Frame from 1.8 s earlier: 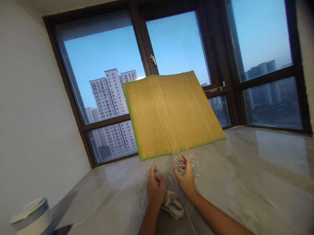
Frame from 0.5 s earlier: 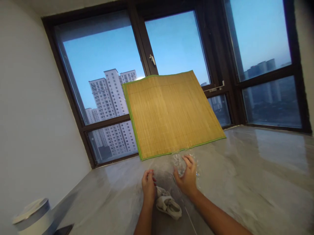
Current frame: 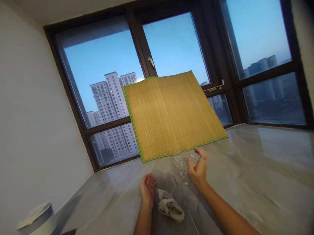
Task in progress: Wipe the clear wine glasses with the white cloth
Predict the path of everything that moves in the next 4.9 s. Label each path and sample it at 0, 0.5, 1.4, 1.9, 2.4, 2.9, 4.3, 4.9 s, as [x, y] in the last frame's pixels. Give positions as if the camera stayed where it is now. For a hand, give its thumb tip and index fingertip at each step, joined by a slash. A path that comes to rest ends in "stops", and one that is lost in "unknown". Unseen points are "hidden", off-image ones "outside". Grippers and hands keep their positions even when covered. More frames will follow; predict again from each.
clear wine glass: [183, 170] [183, 170] [183, 169] [173, 171] [137, 177] [135, 179] stops
clear wine glass: [178, 160] [178, 160] [178, 160] [178, 160] [178, 160] [178, 160] [175, 161] [131, 188]
left hand: [147, 175]/[150, 175] [143, 169]/[144, 163] [177, 160]/[175, 157] [169, 164]/[169, 163] [138, 171]/[136, 170] [135, 172]/[134, 165] [176, 159]/[175, 162] [132, 191]/[130, 194]
right hand: [189, 158]/[195, 149] [213, 150]/[205, 149] [207, 153]/[204, 153] [208, 153]/[204, 153] [206, 154]/[202, 155] [207, 154]/[203, 156] [209, 154]/[204, 156] [204, 154]/[201, 156]

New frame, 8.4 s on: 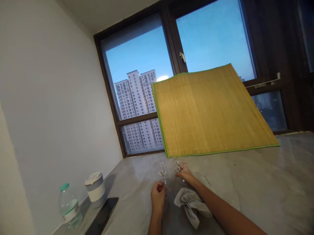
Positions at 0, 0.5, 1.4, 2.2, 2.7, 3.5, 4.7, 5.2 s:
white cloth: [190, 204] [190, 204] [186, 203] [192, 195] [188, 183] [192, 175] [201, 167] [202, 164]
clear wine glass: [162, 180] [162, 180] [163, 180] [161, 179] [161, 179] [162, 180] [191, 166] [190, 164]
clear wine glass: [180, 168] [174, 170] stops
left hand: [167, 184]/[166, 186] [167, 184]/[166, 186] [165, 184]/[163, 182] [163, 183]/[162, 184] [163, 183]/[161, 184] [163, 185]/[159, 183] [194, 171]/[192, 166] [191, 169]/[191, 166]
right hand: [177, 174]/[178, 162] [175, 178]/[173, 164] [188, 190]/[180, 175] [194, 195]/[181, 178] [191, 191]/[185, 175] [197, 182]/[193, 164] [204, 170]/[205, 157] [205, 169]/[205, 155]

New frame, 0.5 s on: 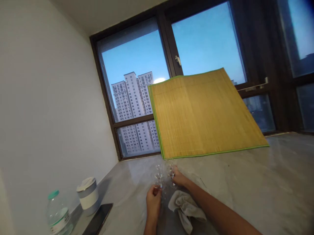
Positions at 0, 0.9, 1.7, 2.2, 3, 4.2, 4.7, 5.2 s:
white cloth: [185, 208] [182, 206] [188, 197] [184, 185] [188, 177] [197, 169] [197, 166] [201, 171]
clear wine glass: [158, 183] [159, 183] [157, 182] [158, 182] [158, 183] [187, 168] [186, 166] [185, 165]
left hand: [163, 187]/[162, 189] [161, 187]/[159, 185] [160, 186]/[158, 187] [159, 186]/[158, 187] [159, 188]/[155, 186] [189, 173]/[188, 168] [186, 171]/[186, 167] [188, 173]/[186, 166]
right hand: [171, 181]/[169, 166] [184, 192]/[176, 177] [190, 198]/[177, 180] [187, 193]/[181, 177] [193, 184]/[189, 166] [200, 171]/[200, 159] [200, 171]/[200, 157] [201, 174]/[203, 157]

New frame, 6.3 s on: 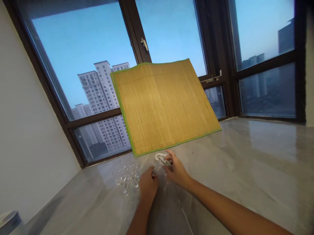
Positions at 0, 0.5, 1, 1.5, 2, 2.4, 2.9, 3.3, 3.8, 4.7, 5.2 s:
white cloth: [163, 160] [165, 160] [163, 165] [162, 166] [163, 171] [165, 167] [169, 165] [170, 164] [171, 161] [167, 163] [169, 160]
clear wine glass: [159, 166] [159, 167] [158, 169] [157, 168] [159, 172] [159, 168] [165, 167] [166, 166] [167, 165] [164, 166] [166, 164]
left hand: [153, 177]/[154, 167] [152, 176]/[154, 167] [152, 175]/[153, 164] [152, 175]/[153, 165] [155, 179]/[159, 168] [155, 173]/[156, 169] [161, 175]/[162, 176] [163, 173]/[164, 179] [163, 173]/[165, 178] [159, 173]/[161, 176] [162, 171]/[163, 177]
right hand: [167, 167]/[165, 152] [169, 165]/[166, 148] [168, 168]/[163, 153] [165, 174]/[161, 151] [164, 181]/[158, 156] [168, 176]/[162, 153] [173, 170]/[163, 156] [174, 166]/[167, 153] [169, 157]/[170, 145] [168, 171]/[163, 155] [170, 158]/[171, 152]

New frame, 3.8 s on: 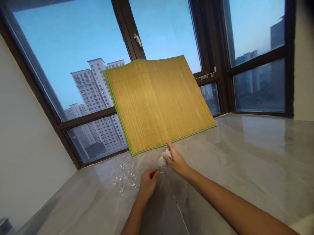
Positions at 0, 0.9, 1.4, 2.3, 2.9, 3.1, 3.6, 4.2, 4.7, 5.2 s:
white cloth: [165, 159] [162, 161] [164, 158] [160, 171] [161, 169] [160, 183] [166, 177] stops
clear wine glass: [163, 163] [159, 164] [161, 161] [151, 169] [154, 167] [147, 166] [154, 163] [174, 151] [178, 150] [181, 145]
left hand: [159, 171]/[161, 176] [155, 171]/[157, 173] [158, 169]/[159, 175] [149, 164]/[147, 163] [153, 166]/[152, 165] [146, 164]/[144, 162] [156, 172]/[158, 169] [133, 168]/[124, 166] [134, 173]/[121, 178] [137, 174]/[122, 181]
right hand: [164, 155]/[165, 143] [164, 169]/[158, 153] [166, 156]/[166, 150] [163, 176]/[157, 164] [163, 165]/[162, 154] [159, 179]/[160, 153] [157, 173]/[159, 148] [169, 152]/[177, 140] [173, 151]/[181, 140] [177, 147]/[185, 138]

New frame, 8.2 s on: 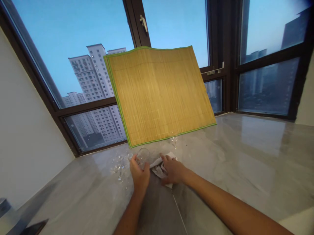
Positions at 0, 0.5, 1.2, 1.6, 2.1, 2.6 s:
white cloth: [162, 168] [154, 158] [165, 151] [157, 159] [156, 158] [155, 161]
clear wine glass: [143, 158] [146, 160] [152, 163] stops
left hand: [145, 162]/[138, 155] [150, 165]/[145, 156] [154, 170]/[152, 157] [152, 167]/[149, 156] [153, 167]/[151, 156] [154, 167]/[152, 156]
right hand: [162, 179]/[161, 154] [162, 165]/[157, 148] [168, 156]/[163, 142] [161, 160]/[161, 144] [158, 160]/[157, 146] [159, 155]/[156, 146]

